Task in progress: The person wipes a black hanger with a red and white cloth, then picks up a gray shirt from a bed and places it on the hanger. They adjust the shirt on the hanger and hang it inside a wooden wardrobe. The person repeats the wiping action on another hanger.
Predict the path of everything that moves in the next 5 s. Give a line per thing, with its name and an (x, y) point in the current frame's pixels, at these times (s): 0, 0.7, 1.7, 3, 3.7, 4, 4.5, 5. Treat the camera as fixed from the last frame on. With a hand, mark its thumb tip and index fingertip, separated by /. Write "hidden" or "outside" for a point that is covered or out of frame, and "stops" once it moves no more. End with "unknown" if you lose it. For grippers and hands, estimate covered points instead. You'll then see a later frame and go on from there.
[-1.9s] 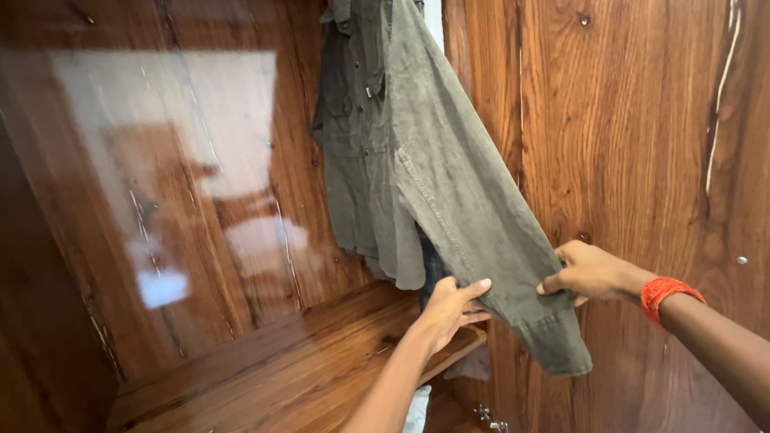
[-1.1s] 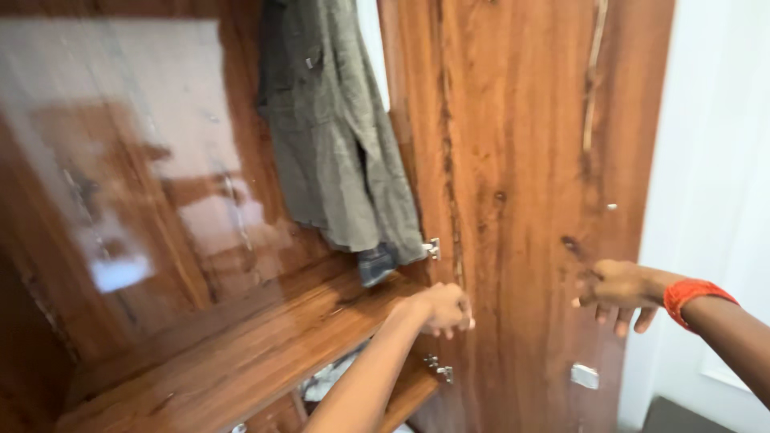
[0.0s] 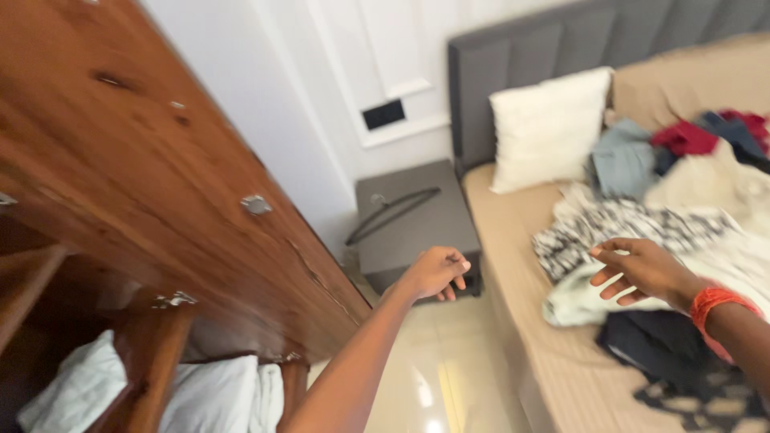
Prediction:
black plastic hanger: hidden hidden hidden (734, 364) (553, 295) (531, 282) (532, 247) (586, 237)
red and white checked cloth: hidden (706, 285) (706, 285) (706, 285) (706, 285) (713, 283) (726, 279) (740, 275)
left hand: (466, 264)/(464, 271) (612, 367)/(610, 363) (664, 376)/(661, 363) outside/(646, 408) (510, 300)/(503, 274) (498, 280)/(497, 290) (501, 258)/(504, 270) (556, 246)/(560, 261)
right hand: (599, 251)/(594, 256) (739, 368)/(730, 376) (729, 391)/(761, 367) (723, 377)/(764, 367) (564, 293)/(550, 273) (531, 271)/(520, 258) (606, 241)/(625, 212) (674, 244)/(718, 230)

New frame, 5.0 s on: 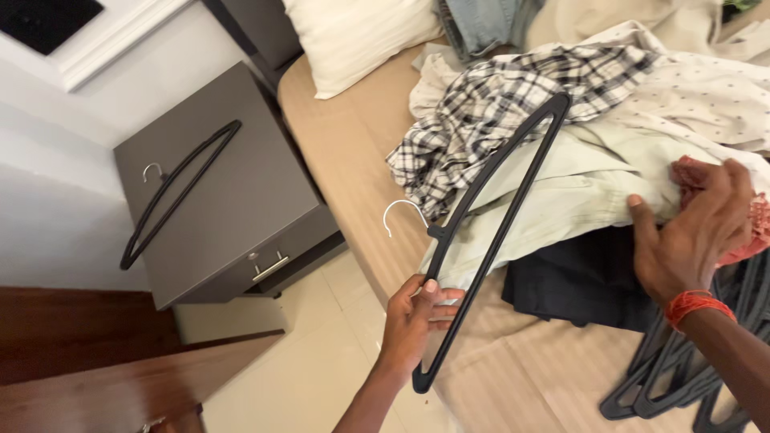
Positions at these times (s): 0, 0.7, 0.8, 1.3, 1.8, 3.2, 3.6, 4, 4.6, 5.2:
black plastic hanger: (479, 235) (442, 260) (417, 259) (6, 426) hidden hidden hidden hidden hidden hidden
red and white checked cloth: (728, 210) (732, 243) (700, 200) (107, 298) hidden hidden hidden hidden hidden hidden
left hand: (430, 276)/(446, 289) (402, 305)/(421, 320) (376, 311)/(400, 323) outside unknown
right hand: (630, 204)/(712, 167) (730, 222)/outside (716, 191)/(756, 140) outside unknown

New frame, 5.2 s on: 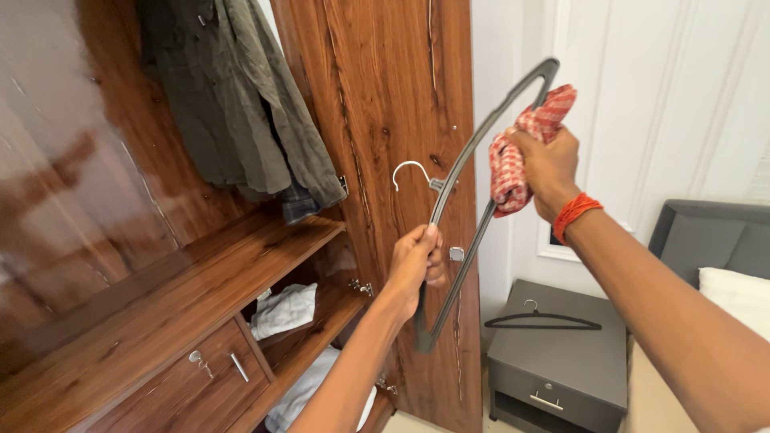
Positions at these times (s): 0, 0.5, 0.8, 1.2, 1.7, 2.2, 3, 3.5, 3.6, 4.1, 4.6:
black plastic hanger: (472, 198) (447, 172) (426, 177) (402, 200) (419, 205) (390, 260) (420, 269) (418, 279) (412, 275) (421, 303) (358, 331)
red and white checked cloth: (525, 150) (472, 196) (459, 235) (464, 272) (507, 260) (498, 225) (468, 209) (458, 221) (444, 234) (411, 254) (321, 325)
left hand: (432, 225)/(436, 248) (422, 200)/(433, 219) (407, 201)/(422, 214) (383, 212)/(398, 219) (395, 221)/(391, 222) (413, 239)/(402, 240) (416, 231)/(417, 253) (409, 236)/(414, 259) (403, 233)/(410, 256) (394, 276)/(399, 273) (289, 335)/(290, 327)
right hand: (512, 134)/(521, 131) (456, 182)/(467, 176) (440, 226)/(448, 217) (441, 270)/(442, 258) (486, 258)/(481, 251) (484, 239)/(472, 221) (453, 201)/(465, 185) (438, 214)/(450, 197) (429, 230)/(438, 208) (412, 259)/(401, 236) (339, 325)/(310, 312)

